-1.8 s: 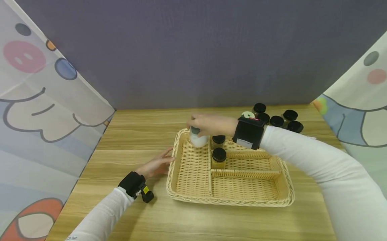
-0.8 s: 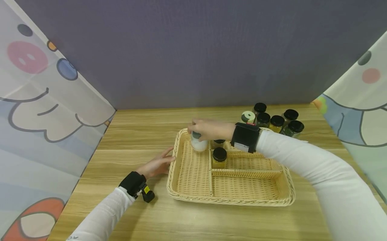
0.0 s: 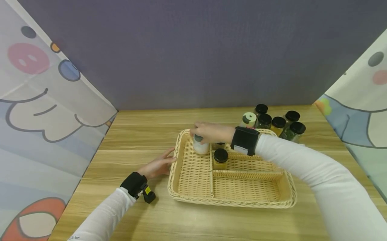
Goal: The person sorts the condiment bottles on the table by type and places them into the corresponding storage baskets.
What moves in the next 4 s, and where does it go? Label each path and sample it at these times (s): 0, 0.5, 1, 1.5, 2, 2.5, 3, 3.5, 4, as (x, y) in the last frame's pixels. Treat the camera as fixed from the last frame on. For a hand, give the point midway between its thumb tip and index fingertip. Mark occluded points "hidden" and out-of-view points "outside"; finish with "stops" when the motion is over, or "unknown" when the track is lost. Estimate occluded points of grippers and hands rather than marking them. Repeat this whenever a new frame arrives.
right hand: (195, 143) (196, 143) (197, 144) (197, 144) (196, 142) (195, 139) (202, 132) (211, 124) (226, 116)

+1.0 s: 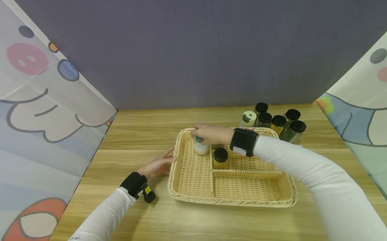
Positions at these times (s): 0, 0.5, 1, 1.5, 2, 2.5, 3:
right hand: (197, 144) (197, 143) (195, 142) (195, 138) (201, 131) (211, 123) (226, 115)

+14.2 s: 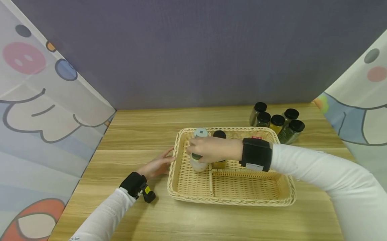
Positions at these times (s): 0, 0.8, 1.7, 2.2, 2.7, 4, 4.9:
right hand: (193, 161) (195, 162) (195, 162) (195, 162) (194, 161) (195, 155) (209, 139)

